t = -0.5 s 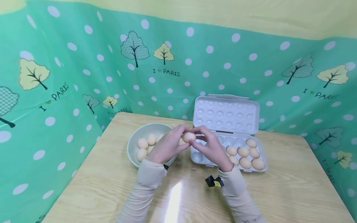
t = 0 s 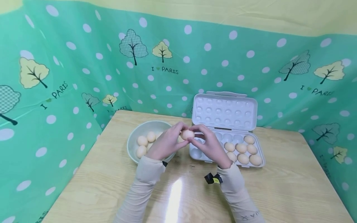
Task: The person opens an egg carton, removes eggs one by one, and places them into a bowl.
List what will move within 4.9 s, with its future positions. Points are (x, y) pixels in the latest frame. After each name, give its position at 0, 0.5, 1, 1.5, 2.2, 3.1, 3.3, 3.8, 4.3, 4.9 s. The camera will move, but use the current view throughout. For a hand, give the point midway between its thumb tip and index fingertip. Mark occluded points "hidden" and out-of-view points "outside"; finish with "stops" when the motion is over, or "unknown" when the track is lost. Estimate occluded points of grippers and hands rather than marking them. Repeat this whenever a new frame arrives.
pale brown egg: (187, 135) (187, 138) (171, 130) (158, 130) (150, 135) (148, 144) (148, 145) (148, 143) (152, 145) (150, 142)
left hand: (188, 136) (186, 136) (165, 129) (153, 129) (144, 134) (142, 145) (142, 145) (142, 144) (145, 141) (158, 133)
right hand: (186, 135) (188, 135) (212, 129) (227, 130) (235, 133) (234, 138) (234, 139) (233, 140) (237, 139) (246, 138)

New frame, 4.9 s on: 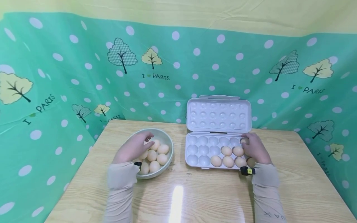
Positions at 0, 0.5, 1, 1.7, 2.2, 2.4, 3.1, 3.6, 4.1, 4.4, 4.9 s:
pale brown egg: (244, 141) (245, 142) (245, 142) (246, 135) (235, 130) (225, 127) (205, 129) (190, 135) (183, 139) (182, 140) (177, 138)
left hand: (151, 140) (159, 136) (157, 137) (155, 133) (159, 130) (162, 130) (169, 131) (175, 135) (183, 141) (183, 142) (177, 139)
right hand: (241, 140) (244, 139) (244, 140) (244, 135) (233, 129) (224, 127) (203, 127) (188, 136) (182, 139) (180, 140) (184, 140)

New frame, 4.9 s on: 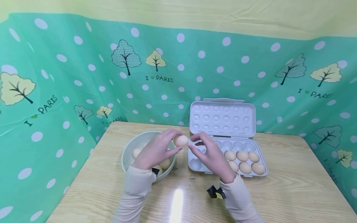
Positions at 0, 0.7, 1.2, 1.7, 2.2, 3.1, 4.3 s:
pale brown egg: (181, 141) (160, 133) (158, 136) (154, 141) (154, 145) (154, 146) hidden
left hand: (181, 143) (160, 134) (156, 137) (152, 140) (155, 146) (154, 142) (159, 140)
right hand: (188, 144) (204, 149) (214, 148) (217, 152) (220, 155) (226, 157) (225, 150)

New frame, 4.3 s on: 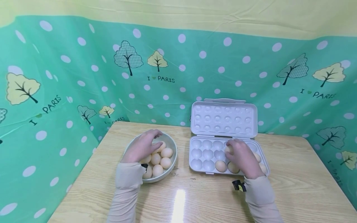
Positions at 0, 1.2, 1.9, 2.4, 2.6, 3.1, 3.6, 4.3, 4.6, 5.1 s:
pale brown egg: (229, 149) (213, 142) (198, 146) (193, 150) (192, 151) (193, 152) (188, 148) (177, 141) (170, 139) (160, 137)
left hand: (160, 139) (178, 140) (192, 148) (194, 152) (193, 154) (195, 155) (188, 150) (177, 144) (170, 141) (160, 138)
right hand: (226, 150) (211, 144) (197, 149) (192, 153) (191, 154) (193, 155) (198, 153) (216, 148) (225, 146) (237, 144)

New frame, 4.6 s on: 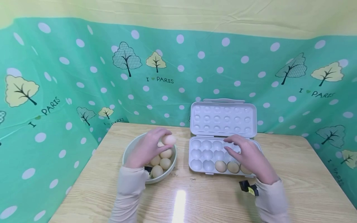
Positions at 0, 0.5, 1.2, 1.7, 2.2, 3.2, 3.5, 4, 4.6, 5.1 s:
pale brown egg: (169, 140) (158, 137) (156, 139) (154, 143) (158, 144) stops
pale brown egg: (242, 156) (242, 156) (242, 156) (242, 156) (242, 154) (241, 150) (240, 148) (237, 144) (226, 144) (218, 145)
left hand: (169, 141) (159, 139) (156, 140) (155, 142) (158, 146) (157, 144) (158, 142) (162, 141) (166, 139) (169, 138)
right hand: (224, 146) (236, 144) (238, 153) (239, 155) (238, 157) (238, 152) (237, 150) (233, 147) (223, 147) (214, 148)

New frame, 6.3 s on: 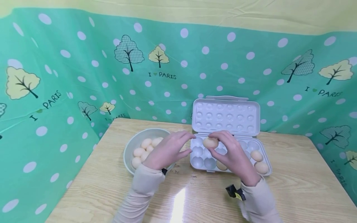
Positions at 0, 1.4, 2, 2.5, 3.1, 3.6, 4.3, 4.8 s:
pale brown egg: (210, 142) (199, 147) (198, 146) (187, 142) (177, 135) (170, 133) (161, 131) (162, 134)
left hand: (192, 145) (200, 149) (198, 149) (187, 144) (177, 137) (170, 134) (161, 132) (162, 136)
right hand: (208, 145) (198, 150) (199, 151) (201, 151) (209, 152) (217, 151) (232, 149) (240, 147)

